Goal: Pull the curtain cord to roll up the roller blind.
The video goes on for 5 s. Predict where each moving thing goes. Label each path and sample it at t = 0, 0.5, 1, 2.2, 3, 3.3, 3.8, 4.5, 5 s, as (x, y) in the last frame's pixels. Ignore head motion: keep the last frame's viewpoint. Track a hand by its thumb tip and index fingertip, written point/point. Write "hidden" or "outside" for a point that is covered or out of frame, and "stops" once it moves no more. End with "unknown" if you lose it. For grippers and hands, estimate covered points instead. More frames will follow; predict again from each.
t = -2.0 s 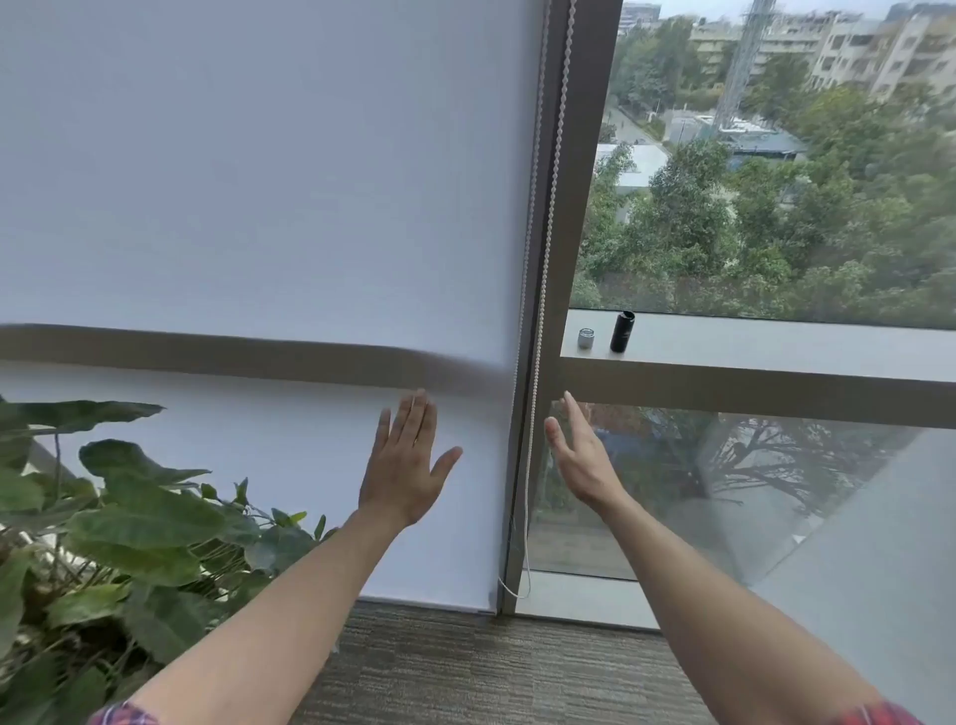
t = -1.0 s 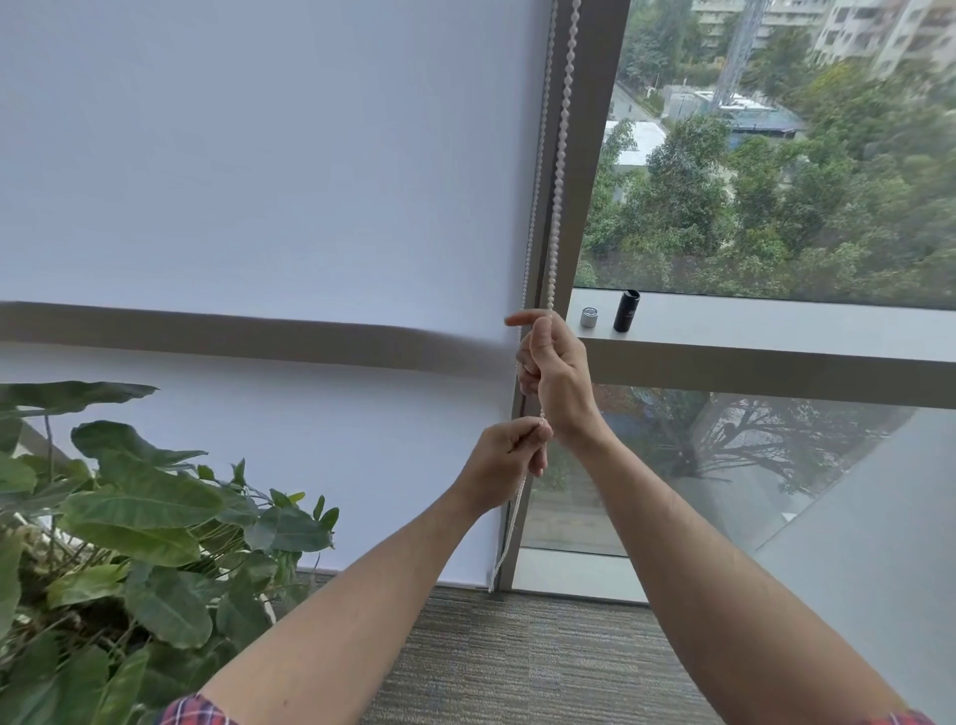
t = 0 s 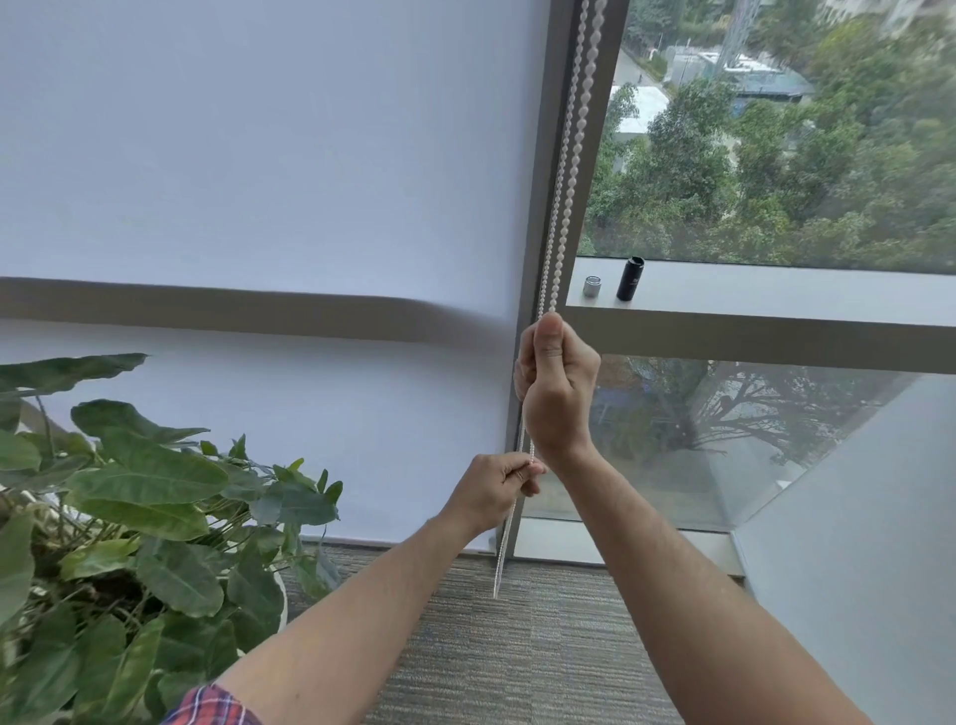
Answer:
white beaded blind cord: (550, 329) (532, 358) (529, 345) (536, 314) (542, 346) (532, 337) (529, 339) (548, 303) (538, 317)
white roller blind: (266, 257) (254, 258) (251, 267) (257, 262) (277, 249) (275, 244) (264, 244) (256, 224) (260, 217)
left hand: (533, 464)/(545, 482) (509, 473)/(510, 430) (530, 321)/(567, 345) (520, 410)/(524, 435) (520, 357)/(542, 353) (528, 339)/(546, 371) (524, 370)/(542, 391) (526, 424)/(536, 452) (514, 298)/(553, 303)
right hand: (550, 311)/(527, 360) (526, 356)/(506, 400) (507, 425)/(496, 464) (537, 261)/(503, 308) (531, 404)/(510, 438) (512, 420)/(509, 450) (554, 308)/(505, 315) (550, 271)/(529, 314) (525, 379)/(510, 414)

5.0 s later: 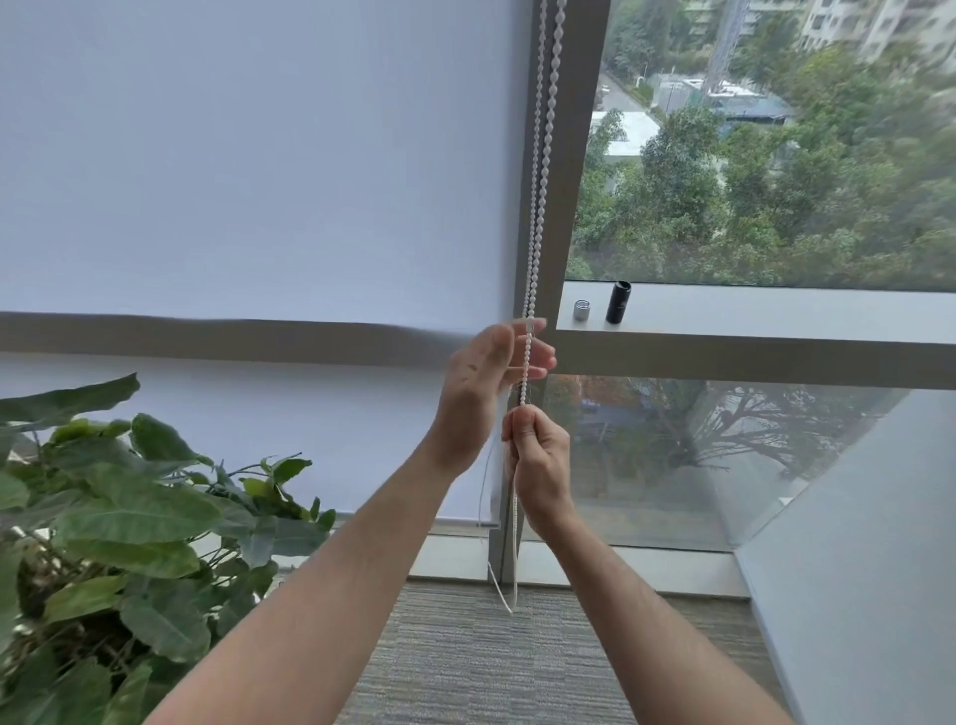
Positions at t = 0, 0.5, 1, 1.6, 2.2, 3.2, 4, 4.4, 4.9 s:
white beaded blind cord: (529, 344) (516, 345) (529, 307) (531, 344) (524, 304) (520, 320) (530, 319) (521, 295) (525, 316)
white roller blind: (257, 254) (255, 244) (251, 235) (279, 236) (266, 220) (259, 222) (233, 195) (224, 182) (231, 171)
left hand: (504, 327)/(542, 331) (510, 357)/(519, 399) (514, 409)/(520, 447) (484, 425)/(507, 430) (519, 297)/(560, 309) (505, 443)/(521, 464) (521, 243)/(572, 259) (512, 248)/(540, 288) (518, 391)/(536, 418)
right hand: (518, 405)/(503, 440) (510, 414)/(488, 441) (534, 254)/(488, 263) (525, 361)/(508, 389) (509, 390)/(500, 426) (516, 303)/(495, 341) (517, 387)/(516, 431) (536, 355)/(503, 354) (541, 197)/(496, 224)

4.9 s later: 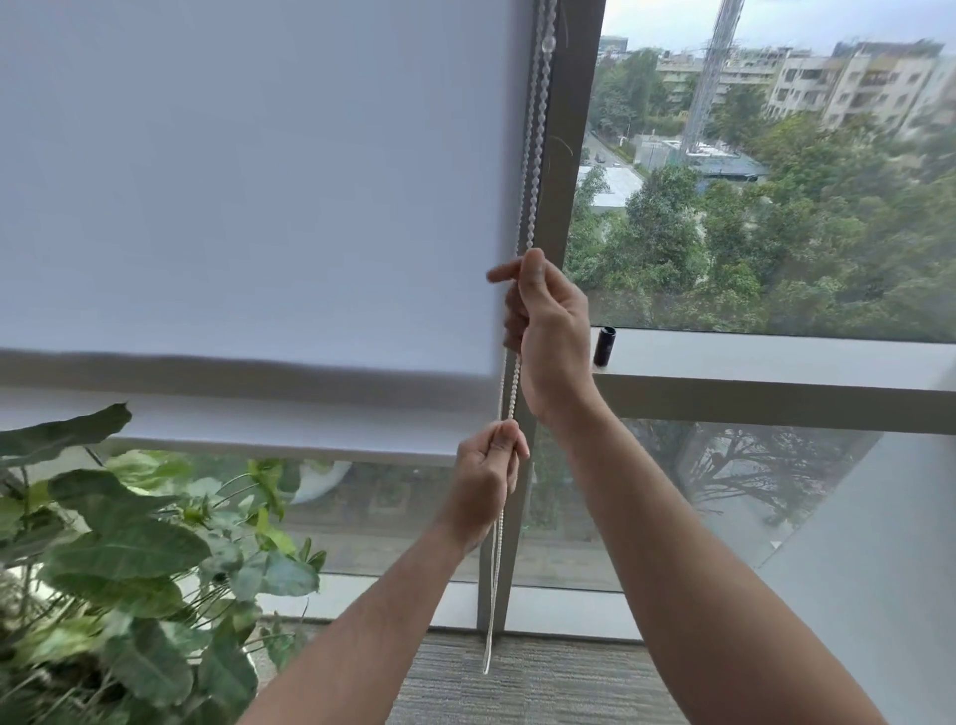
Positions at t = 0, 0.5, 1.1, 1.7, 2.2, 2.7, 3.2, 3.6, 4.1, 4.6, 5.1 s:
white beaded blind cord: (518, 359) (525, 345) (508, 332) (512, 341) (517, 333) (516, 324) (508, 344) (523, 330) (517, 295) (528, 239) (541, 186)
white roller blind: (257, 227) (258, 214) (255, 206) (259, 192) (247, 163) (241, 151) (242, 138) (224, 113) (173, 33) outside outside
left hand: (511, 429)/(528, 455) (498, 436)/(527, 430) (505, 312)/(527, 334) (510, 409)/(522, 432) (449, 320)/(497, 330) (514, 311)/(536, 351) (504, 395)/(518, 430) (503, 393)/(527, 422) (517, 178)/(545, 229) (520, 293)/(540, 328) (452, 201)/(512, 242)
right hand: (533, 255)/(493, 278) (523, 353)/(505, 388) (492, 394)/(491, 428) (531, 257)/(496, 295) (509, 349)/(498, 393) (512, 417)/(497, 452) (539, 253)/(498, 257) (536, 255)/(511, 293) (503, 361)/(495, 396) (593, 10)/(516, 43) outside/(569, 82)

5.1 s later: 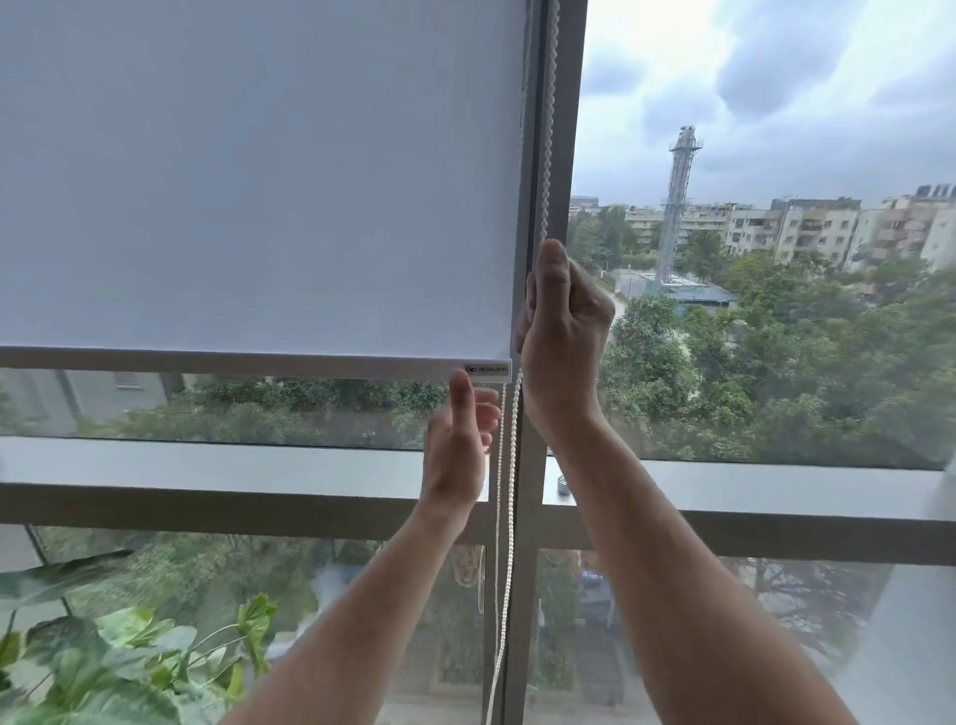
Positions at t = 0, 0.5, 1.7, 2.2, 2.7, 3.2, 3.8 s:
white beaded blind cord: (521, 374) (531, 332) (542, 275) (523, 281) (511, 254) (526, 215) (531, 227)
white roller blind: (260, 187) (251, 134) (235, 17) outside outside outside outside
left hand: (454, 375)/(503, 400) (534, 231)/(555, 284) (463, 288)/(514, 317) (514, 123)/(542, 159) (511, 305)/(534, 334) (503, 315)/(516, 355) (531, 88)/(571, 124)
right hand: (547, 251)/(536, 310) (539, 353)/(531, 416) (547, 260)/(511, 293) (527, 315)/(496, 351) (558, 136)/(513, 162) (530, 166)/(497, 201) (521, 257)/(515, 297)

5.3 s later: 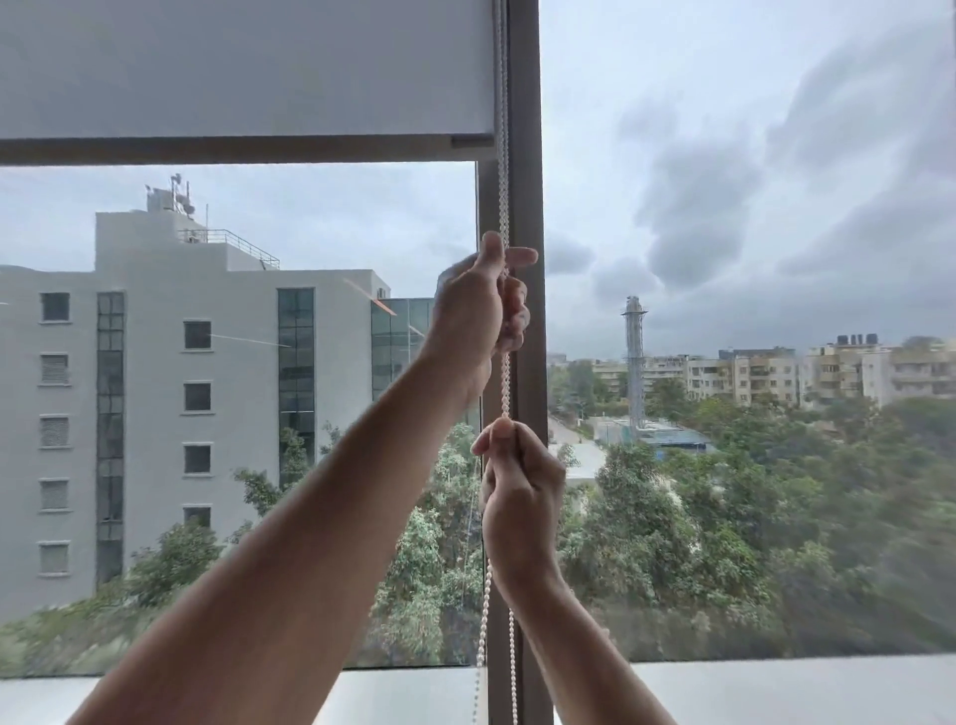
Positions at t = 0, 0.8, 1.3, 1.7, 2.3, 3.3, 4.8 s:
white beaded blind cord: (505, 381) (501, 347) (516, 303) (526, 284) (515, 281) (554, 261) (516, 238)
white roller blind: (246, 82) (221, 23) outside outside outside outside outside
left hand: (490, 246)/(531, 270) (497, 374)/(537, 405) (462, 377)/(507, 428) (475, 167)/(515, 206) (509, 222)/(545, 266) (454, 266)/(498, 297) (508, 283)/(550, 299)
right hand: (497, 424)/(470, 455) (516, 206)/(485, 232) (518, 217)/(506, 275) (526, 302)/(498, 366) (556, 289)/(497, 313) (560, 209)/(543, 260) (517, 64)/(479, 74)

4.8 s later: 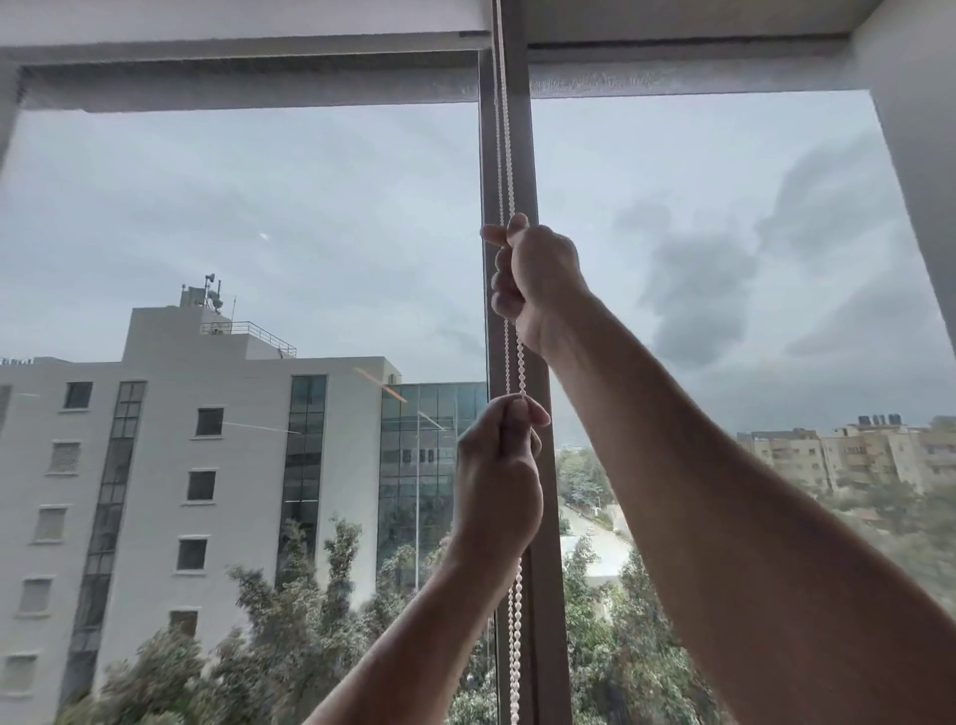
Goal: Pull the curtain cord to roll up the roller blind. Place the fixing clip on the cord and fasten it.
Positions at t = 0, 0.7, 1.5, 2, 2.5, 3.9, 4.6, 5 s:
white beaded blind cord: (520, 366) (543, 316) (527, 322) (507, 325) (514, 284) (525, 456) (518, 647) (527, 723)
white roller blind: (245, 28) outside outside outside outside hidden hidden hidden
left hand: (514, 407)/(552, 424) (492, 257)/(519, 300) (523, 325)/(553, 359) (499, 339)/(519, 389) (445, 237)/(488, 288) (531, 469)/(537, 470) (534, 700)/(536, 706) outside
right hand: (517, 228)/(486, 238) (537, 326)/(507, 349) (551, 213)/(523, 255) (506, 238)/(492, 224) (515, 246)/(485, 273) (526, 493)/(504, 506) (584, 692)/(575, 714) outside

